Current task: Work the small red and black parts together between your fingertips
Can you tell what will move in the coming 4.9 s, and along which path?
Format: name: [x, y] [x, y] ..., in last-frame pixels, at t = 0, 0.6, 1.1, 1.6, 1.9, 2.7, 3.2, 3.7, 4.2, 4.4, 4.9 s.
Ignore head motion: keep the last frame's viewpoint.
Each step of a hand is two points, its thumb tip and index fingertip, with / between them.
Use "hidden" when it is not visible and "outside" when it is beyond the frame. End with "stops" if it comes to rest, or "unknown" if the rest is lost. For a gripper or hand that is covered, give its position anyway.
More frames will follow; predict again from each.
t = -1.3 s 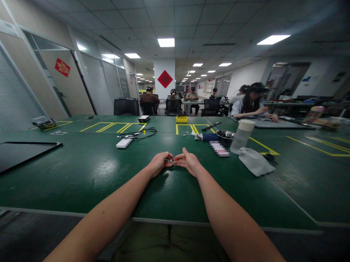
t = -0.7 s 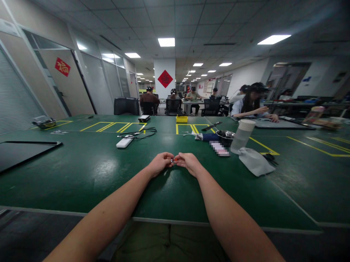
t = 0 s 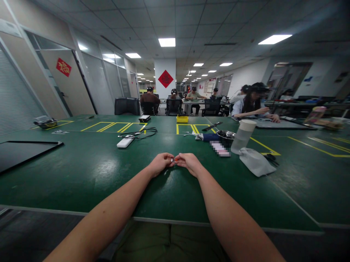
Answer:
right hand: [179, 154]/[176, 158] [176, 161]/[176, 159] [181, 151]/[176, 158] [179, 155]/[176, 158] [177, 158]/[175, 159] [176, 159]/[177, 157] [182, 150]/[177, 157] [180, 152]/[176, 157] [176, 160]/[176, 157] [177, 154]/[177, 157] [182, 150]/[177, 157]

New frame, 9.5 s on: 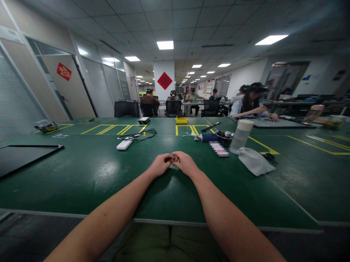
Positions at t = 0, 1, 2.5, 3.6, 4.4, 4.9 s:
small red and black parts assembly: [172, 160] [171, 159] [173, 158] [172, 158] [171, 162] [140, 163]
left hand: [171, 162]/[176, 160] [171, 156]/[174, 156] [173, 158]/[174, 155] [173, 158]/[173, 156] [173, 159]/[175, 160] [141, 162]/[143, 164]
right hand: [174, 164]/[171, 156] [174, 161]/[173, 157] [175, 159]/[174, 158] [174, 159]/[174, 158] [172, 160]/[174, 163] [173, 159]/[173, 163]

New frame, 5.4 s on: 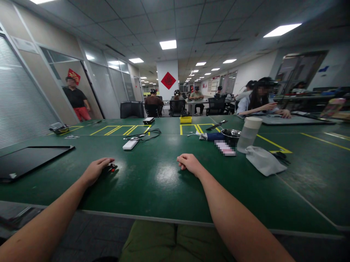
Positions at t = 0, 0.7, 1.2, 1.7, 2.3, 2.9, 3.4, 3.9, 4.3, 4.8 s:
small red and black parts assembly: [113, 168] [168, 158] [182, 166] [181, 163] [181, 162] [180, 161] [180, 163] [180, 160] stops
left hand: [111, 162]/[114, 161] [166, 149]/[170, 153] [183, 172]/[183, 168] [179, 168]/[181, 167] [180, 167]/[183, 165] [177, 164]/[181, 162] [177, 165]/[178, 164] [180, 160]/[181, 158] [178, 160]/[179, 157] [176, 160]/[178, 155]
right hand: [178, 159]/[178, 162] [181, 155]/[180, 160] [186, 162]/[186, 165] [183, 166]/[179, 165] [183, 164]/[180, 164] [180, 166]/[178, 164] [182, 163]/[180, 161] stops

